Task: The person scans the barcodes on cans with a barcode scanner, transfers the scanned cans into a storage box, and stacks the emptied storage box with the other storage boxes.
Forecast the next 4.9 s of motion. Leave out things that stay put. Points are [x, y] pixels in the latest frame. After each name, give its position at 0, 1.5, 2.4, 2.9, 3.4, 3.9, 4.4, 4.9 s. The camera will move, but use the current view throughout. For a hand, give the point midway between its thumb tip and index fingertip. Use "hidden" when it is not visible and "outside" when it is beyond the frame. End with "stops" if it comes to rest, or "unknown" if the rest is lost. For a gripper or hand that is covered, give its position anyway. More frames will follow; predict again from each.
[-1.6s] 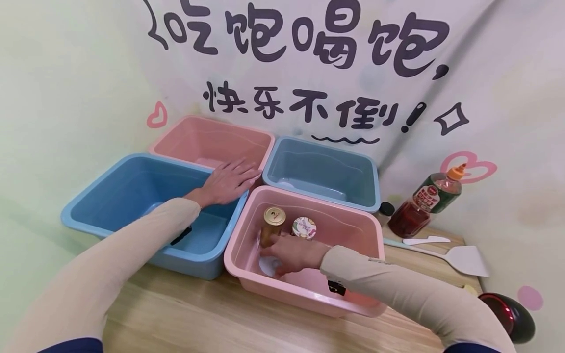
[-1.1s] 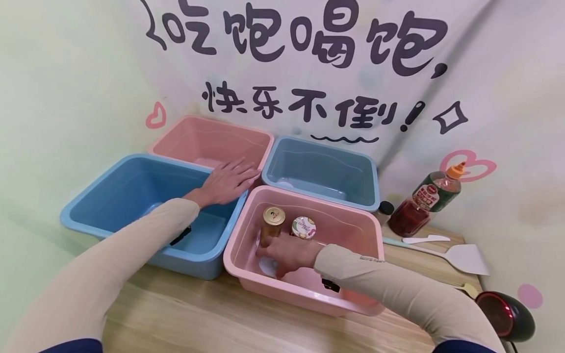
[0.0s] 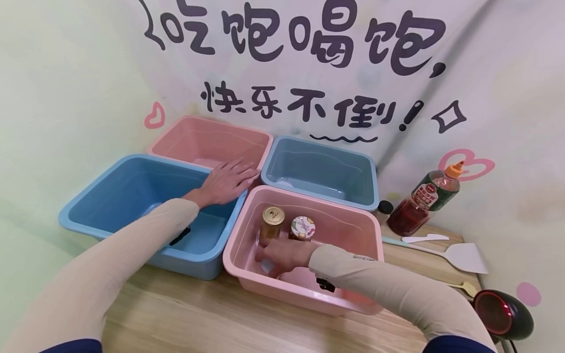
short can with yellow label: [267, 266] [277, 261] [300, 246] [340, 238] [381, 238] [417, 249] [436, 273] [450, 286]
right hand: [261, 273] [271, 267] [295, 247] [335, 240] [374, 242] [407, 253] [428, 275] [442, 288]

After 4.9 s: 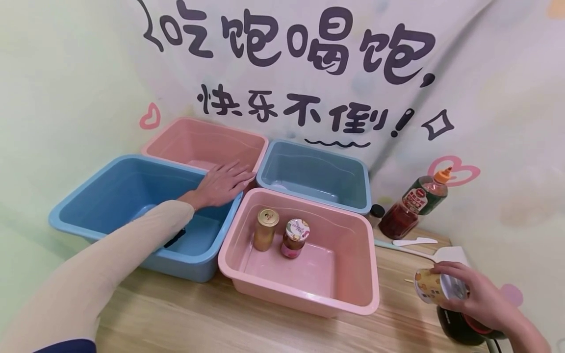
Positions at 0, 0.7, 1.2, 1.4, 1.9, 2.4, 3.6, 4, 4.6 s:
short can with yellow label: [439, 286] [446, 293] [446, 284] [439, 268] [401, 217] [356, 186] [329, 199] [328, 198] hidden
right hand: [432, 288] [438, 294] [439, 284] [432, 266] [395, 215] [351, 186] [324, 199] [322, 200] [326, 205]

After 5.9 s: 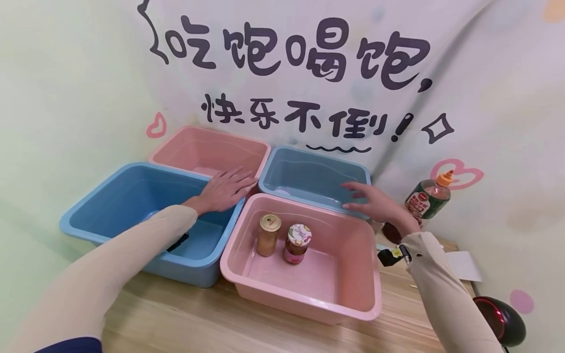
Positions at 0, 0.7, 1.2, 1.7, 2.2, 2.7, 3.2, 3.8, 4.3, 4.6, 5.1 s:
glass jar with patterned lid and pink label: [298, 244] [298, 244] [298, 244] [298, 244] [295, 247] [294, 248] [294, 248] [294, 249] [305, 246] [320, 237] [360, 226]
right hand: [341, 197] [349, 218] [324, 230] [297, 235] [289, 241] [288, 243] [288, 243] [289, 241] [303, 237] [323, 229] [366, 218]

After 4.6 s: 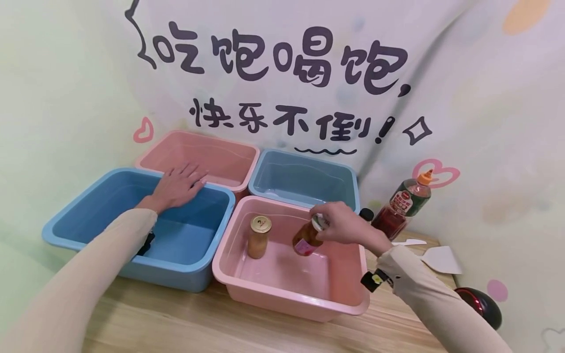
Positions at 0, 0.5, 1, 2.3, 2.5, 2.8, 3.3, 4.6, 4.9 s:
glass jar with patterned lid and pink label: [310, 236] [347, 224] [386, 229] [444, 293] [443, 297] [441, 300] [439, 299] [440, 286] [440, 284]
right hand: [313, 229] [353, 216] [394, 220] [455, 294] [454, 299] [452, 303] [450, 301] [450, 273] [449, 272]

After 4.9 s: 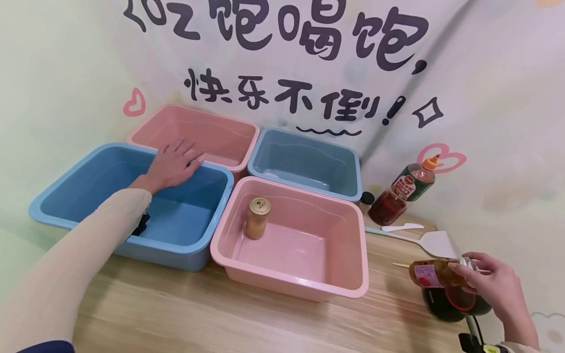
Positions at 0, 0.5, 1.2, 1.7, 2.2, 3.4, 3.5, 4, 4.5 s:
glass jar with patterned lid and pink label: [441, 273] [442, 276] [438, 262] [416, 219] [367, 184] [263, 143] [256, 142] [242, 139] [230, 154]
right hand: [451, 261] [460, 257] [456, 243] [422, 200] [369, 163] [256, 122] [250, 121] [234, 121] [223, 146]

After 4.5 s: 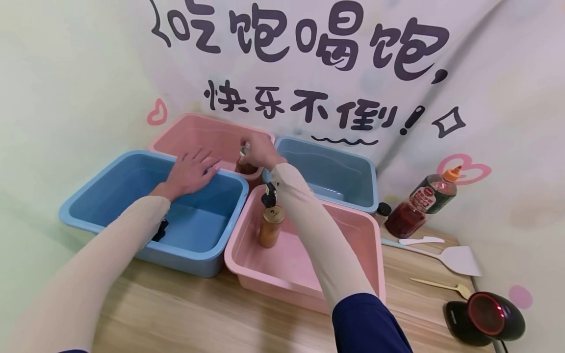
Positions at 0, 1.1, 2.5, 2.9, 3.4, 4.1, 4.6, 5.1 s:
right hand: [239, 153] [235, 166] [239, 170] [236, 170] [235, 168] [242, 164] [260, 177] [269, 216]

